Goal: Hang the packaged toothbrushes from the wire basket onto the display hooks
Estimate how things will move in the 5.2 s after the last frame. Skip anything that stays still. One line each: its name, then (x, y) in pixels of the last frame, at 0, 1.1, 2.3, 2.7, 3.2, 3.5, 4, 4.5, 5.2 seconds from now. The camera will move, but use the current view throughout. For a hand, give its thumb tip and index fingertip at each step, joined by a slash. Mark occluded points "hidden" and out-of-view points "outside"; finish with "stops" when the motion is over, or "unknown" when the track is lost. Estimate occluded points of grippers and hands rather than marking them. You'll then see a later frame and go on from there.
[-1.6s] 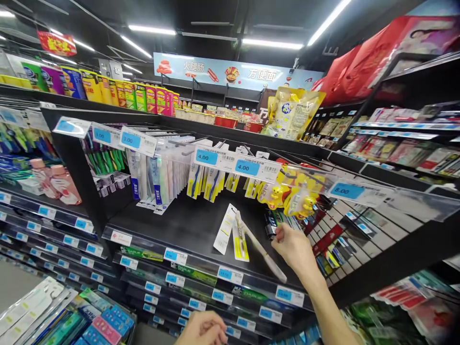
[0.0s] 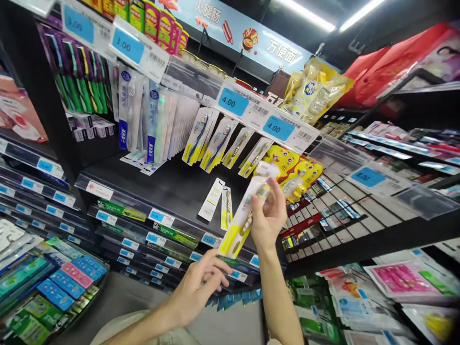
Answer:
white and yellow toothbrush pack: (246, 213) (244, 172) (254, 157) (254, 157) (254, 157) (254, 157) (254, 157) (254, 157) hidden
white and yellow toothbrush pack: (211, 199) (211, 199) (212, 196) (213, 187) (213, 234) (224, 251) (269, 217) (273, 194) (252, 162)
left hand: (223, 269)/(229, 253) (201, 281)/(211, 270) (201, 291)/(209, 282) (194, 280)/(199, 271) (201, 227)/(199, 221) (221, 241)/(216, 242) (228, 293)/(237, 293) (223, 310)/(231, 312) (219, 301)/(226, 308)
right hand: (252, 195)/(268, 177) (246, 152)/(262, 134) (196, 202)/(212, 197) (211, 202)/(213, 198) (222, 251)/(221, 243) (226, 249)/(224, 238) (285, 209)/(288, 198) (294, 185)/(301, 175) (264, 151)/(261, 159)

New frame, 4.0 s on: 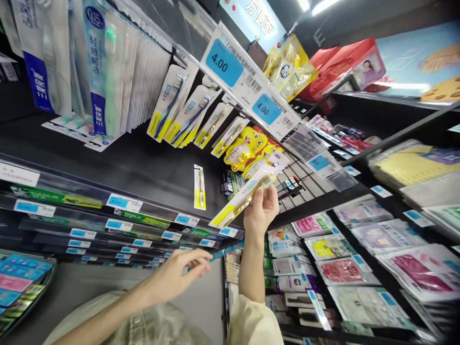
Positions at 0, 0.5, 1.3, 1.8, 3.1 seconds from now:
white and yellow toothbrush pack: (243, 196) (249, 176) (229, 143) (226, 138) (243, 145)
white and yellow toothbrush pack: (199, 187) (199, 187) (199, 187) (199, 187) (219, 194)
left hand: (204, 264)/(212, 261) (199, 278)/(206, 276) (195, 271)/(201, 274) (192, 274)/(198, 275) (214, 223)/(207, 213)
right hand: (257, 189)/(259, 179) (267, 168)/(271, 158) (239, 133)/(235, 140) (230, 131)/(230, 136) (213, 208)/(215, 206)

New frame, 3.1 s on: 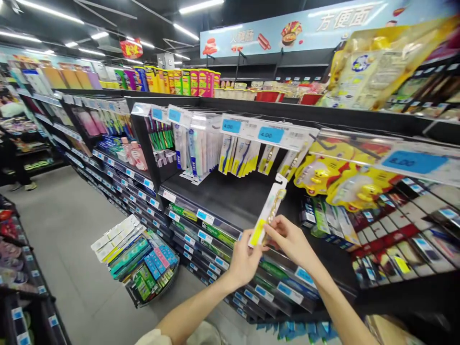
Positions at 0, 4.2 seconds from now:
left hand: (266, 243)/(262, 232) (215, 226)/(222, 223)
right hand: (262, 225)/(270, 227) (258, 221)/(265, 215)

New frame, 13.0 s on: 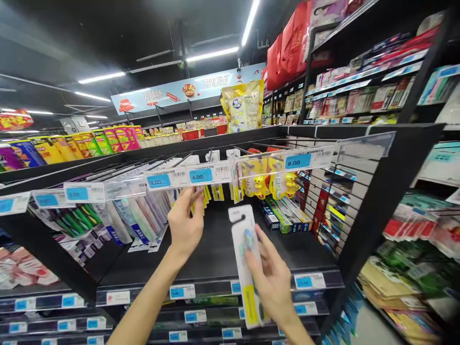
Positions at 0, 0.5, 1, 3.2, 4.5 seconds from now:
green-bristled toothbrush in white and yellow pack: (248, 265) (221, 222) (217, 223) hidden hidden
left hand: (200, 198)/(202, 187) (208, 182)/(202, 171) (206, 180)/(200, 175) outside outside/(118, 339)
right hand: (247, 253)/(250, 228) (218, 208)/(223, 183) (215, 204)/(219, 181) outside outside

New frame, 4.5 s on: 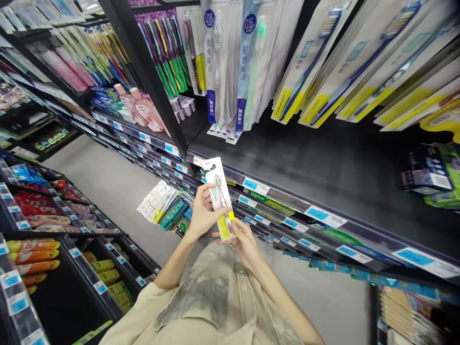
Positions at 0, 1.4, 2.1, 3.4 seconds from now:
grey toothbrush in white and yellow pack: (219, 199) outside hidden hidden

